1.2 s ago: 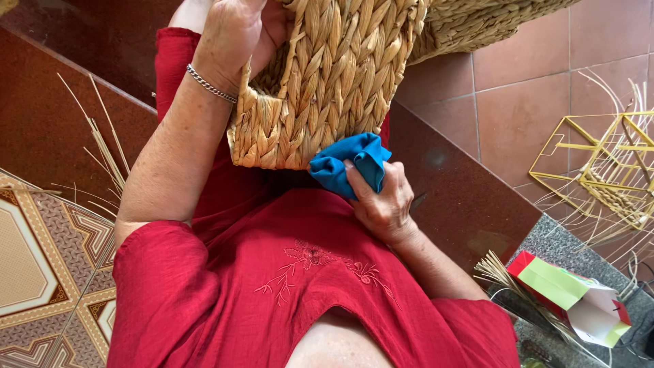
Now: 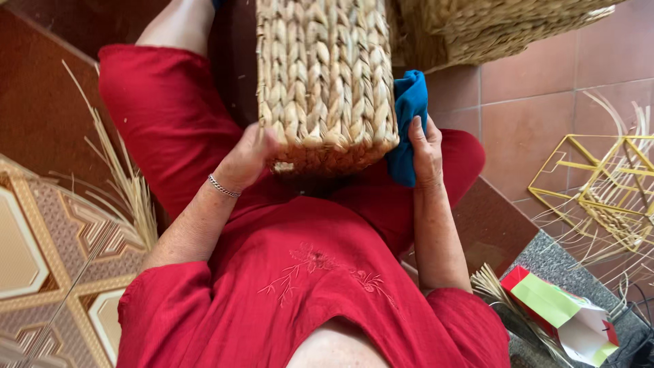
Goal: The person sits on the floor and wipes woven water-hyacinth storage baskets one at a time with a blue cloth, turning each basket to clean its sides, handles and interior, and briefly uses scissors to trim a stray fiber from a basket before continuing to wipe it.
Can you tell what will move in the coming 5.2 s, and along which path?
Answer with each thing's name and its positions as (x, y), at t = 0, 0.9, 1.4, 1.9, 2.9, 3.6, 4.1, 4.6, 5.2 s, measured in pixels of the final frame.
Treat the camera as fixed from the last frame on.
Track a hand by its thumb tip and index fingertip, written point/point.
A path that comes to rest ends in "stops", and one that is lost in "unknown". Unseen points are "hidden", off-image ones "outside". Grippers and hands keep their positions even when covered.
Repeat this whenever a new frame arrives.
woven water-hyacinth basket: (326, 87) (313, 97) (318, 107) (312, 101) (315, 82) (317, 83) (320, 94) (328, 88) (323, 57)
blue cloth: (409, 123) (382, 121) (313, 88) (313, 48) (314, 14) (337, 11) (353, 8) (355, 93) (348, 90)
left hand: (273, 124)/(299, 108) (272, 110)/(297, 107) (261, 92)/(298, 96) (251, 69)/(294, 61) (249, 39)/(297, 30) (261, 22)/(303, 14) (273, 105)/(286, 102) (285, 139)/(291, 138) (285, 136)/(279, 136)
right hand: (417, 116)/(408, 103) (389, 122)/(399, 102) (311, 112)/(299, 93) (318, 71)/(307, 43) (309, 38)/outside unknown

